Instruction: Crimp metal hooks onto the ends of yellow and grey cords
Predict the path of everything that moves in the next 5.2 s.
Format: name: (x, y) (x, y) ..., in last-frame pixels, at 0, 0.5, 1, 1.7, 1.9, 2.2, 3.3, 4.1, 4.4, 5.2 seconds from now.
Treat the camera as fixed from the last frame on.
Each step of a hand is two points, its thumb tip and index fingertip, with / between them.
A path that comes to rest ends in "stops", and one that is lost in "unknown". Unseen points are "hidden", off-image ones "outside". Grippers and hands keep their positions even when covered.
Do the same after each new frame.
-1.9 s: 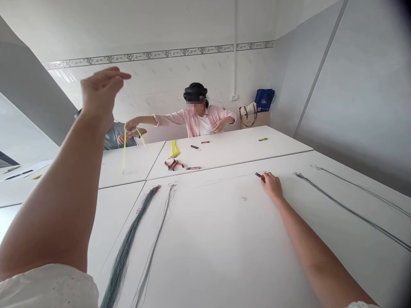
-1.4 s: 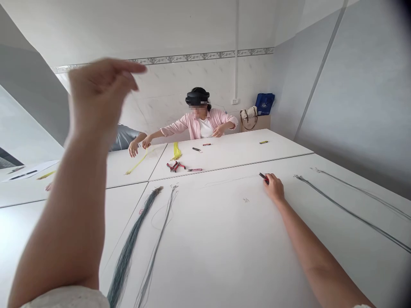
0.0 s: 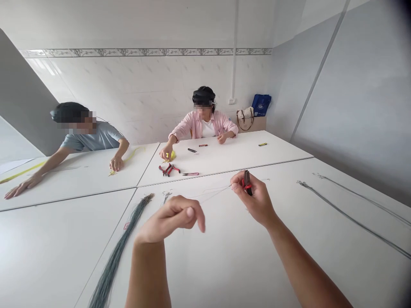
red and black pliers: (247, 185) (249, 184) (275, 185) (249, 192) (251, 191) (248, 192) (235, 201) stops
thin grey cord with hook: (209, 195) (191, 178) (202, 182) (191, 202) (187, 204) (181, 206) (180, 203) (180, 203) (179, 203) (176, 204)
left hand: (197, 210)/(201, 234) (113, 182)/(121, 153) (193, 181)/(199, 182) (222, 191)/(233, 186) (223, 192)/(226, 195) (216, 193)/(220, 197) (213, 191)/(216, 197) (215, 191)/(217, 198) (212, 191)/(216, 197) (212, 191)/(214, 199)
right hand: (233, 183)/(236, 190) (236, 182)/(237, 190) (260, 178)/(259, 186) (235, 187)/(236, 197) (236, 186)/(237, 196) (231, 191)/(232, 199) (228, 199)/(229, 204) stops

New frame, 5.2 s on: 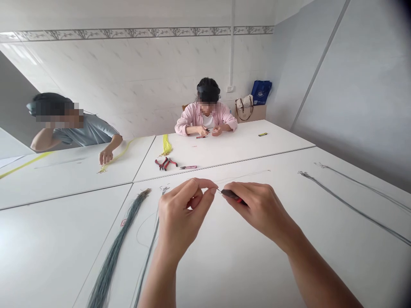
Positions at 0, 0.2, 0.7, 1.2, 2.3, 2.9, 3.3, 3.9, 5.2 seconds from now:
red and black pliers: (234, 197) (237, 195) (236, 194) (235, 194) (235, 196) (229, 188) stops
left hand: (207, 189)/(210, 198) (204, 189)/(209, 196) (207, 191)/(213, 195) (207, 191)/(214, 194) (213, 189)/(217, 193) (203, 186)/(208, 194) (205, 186)/(210, 193) (208, 188)/(212, 193) (209, 188)/(213, 188)
right hand: (228, 194)/(230, 201) (227, 193)/(230, 200) (227, 192)/(231, 199) (227, 194)/(231, 201) (219, 200)/(230, 210) (226, 190)/(216, 180) (225, 187)/(221, 182) (225, 187)/(222, 186) (227, 190)/(224, 191)

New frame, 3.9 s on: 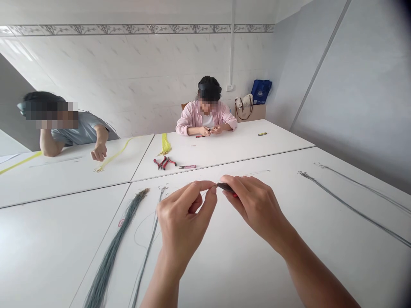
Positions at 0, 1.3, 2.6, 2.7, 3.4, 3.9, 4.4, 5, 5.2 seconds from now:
red and black pliers: (228, 189) (229, 188) (248, 187) (248, 187) (248, 188) (249, 187) stops
thin grey cord with hook: (162, 205) (164, 205) (169, 203) (169, 204) (168, 203) (168, 203) (171, 203) stops
left hand: (208, 189)/(212, 195) (209, 189)/(213, 190) (216, 191)/(222, 198) stops
right hand: (225, 189)/(222, 187) (227, 191)/(224, 192) (230, 188)/(234, 199) (230, 188)/(234, 199) (229, 189)/(233, 199) (231, 189)/(235, 199) (231, 187)/(237, 196) stops

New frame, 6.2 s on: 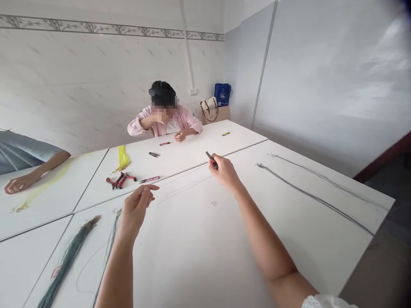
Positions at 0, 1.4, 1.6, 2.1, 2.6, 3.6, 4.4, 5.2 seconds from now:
red and black pliers: (213, 160) (236, 164) (236, 163) (247, 167) (277, 185) (286, 205) (289, 202) (289, 192)
thin grey cord with hook: (154, 197) (164, 196) (164, 197) (165, 196) (165, 196) hidden hidden hidden
bundle of grey cords with hooks: (310, 194) (310, 194) (310, 194) (310, 194) (317, 199) stops
left hand: (149, 188)/(157, 190) (157, 198)/(159, 199) (157, 198)/(159, 199) (154, 198)/(155, 193) (165, 193)/(164, 188) (270, 195)/(271, 185) (270, 193)/(273, 183) (268, 192)/(274, 183)
right hand: (211, 164)/(209, 167) (234, 169)/(237, 166) (234, 169)/(237, 166) (249, 170)/(248, 168) (286, 187)/(273, 182) (289, 203)/(278, 196) (291, 197)/(281, 197) (298, 190)/(286, 192)

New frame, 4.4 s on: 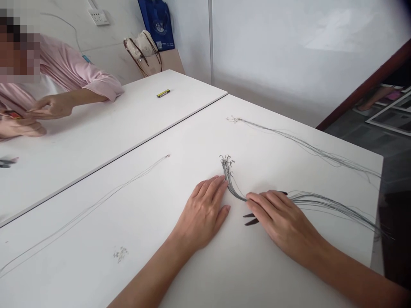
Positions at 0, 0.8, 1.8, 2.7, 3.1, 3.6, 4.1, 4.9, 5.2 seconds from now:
red and black pliers: (258, 216) (258, 192) (289, 190) (207, 254) (102, 279) (98, 293) (94, 298) outside hidden
bundle of grey cords with hooks: (299, 199) (298, 199) (286, 174) (272, 173) stops
left hand: (228, 205)/(232, 183) (225, 203)/(234, 184) (223, 159)/(229, 155) outside outside outside outside unknown
right hand: (261, 207)/(246, 206) (271, 189)/(254, 193) (306, 191)/(280, 183) (195, 262)/(189, 238) (100, 283)/(94, 287) (110, 287)/(90, 297) (110, 287)/(88, 301) outside unknown

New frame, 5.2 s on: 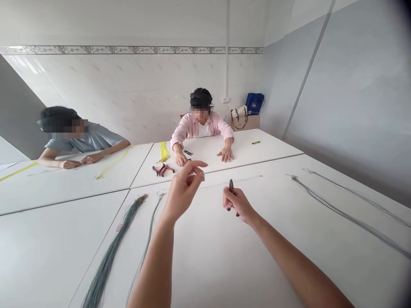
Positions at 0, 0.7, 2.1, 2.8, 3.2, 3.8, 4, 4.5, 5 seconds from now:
red and black pliers: (232, 192) (230, 181) (254, 170) (232, 183) (236, 181) (239, 180) (240, 178) (238, 178) (230, 181)
thin grey cord with hook: (207, 187) (184, 194) (201, 178) (200, 178) (192, 187) (196, 178) (189, 186) (183, 190) (173, 191)
left hand: (200, 174)/(205, 168) (212, 182)/(216, 172) (196, 175)/(200, 174) (187, 171)/(207, 161) (216, 180)/(224, 174) (176, 170)/(184, 150) (211, 179)/(220, 178) (214, 179)/(216, 183) (206, 176)/(208, 181)
right hand: (223, 188)/(230, 202) (215, 181)/(218, 188) (239, 169)/(244, 177) (219, 183)/(223, 191) (223, 178)/(225, 185) (225, 179)/(228, 187) (225, 176)/(228, 185) (223, 176)/(226, 184) (228, 181)/(218, 175)

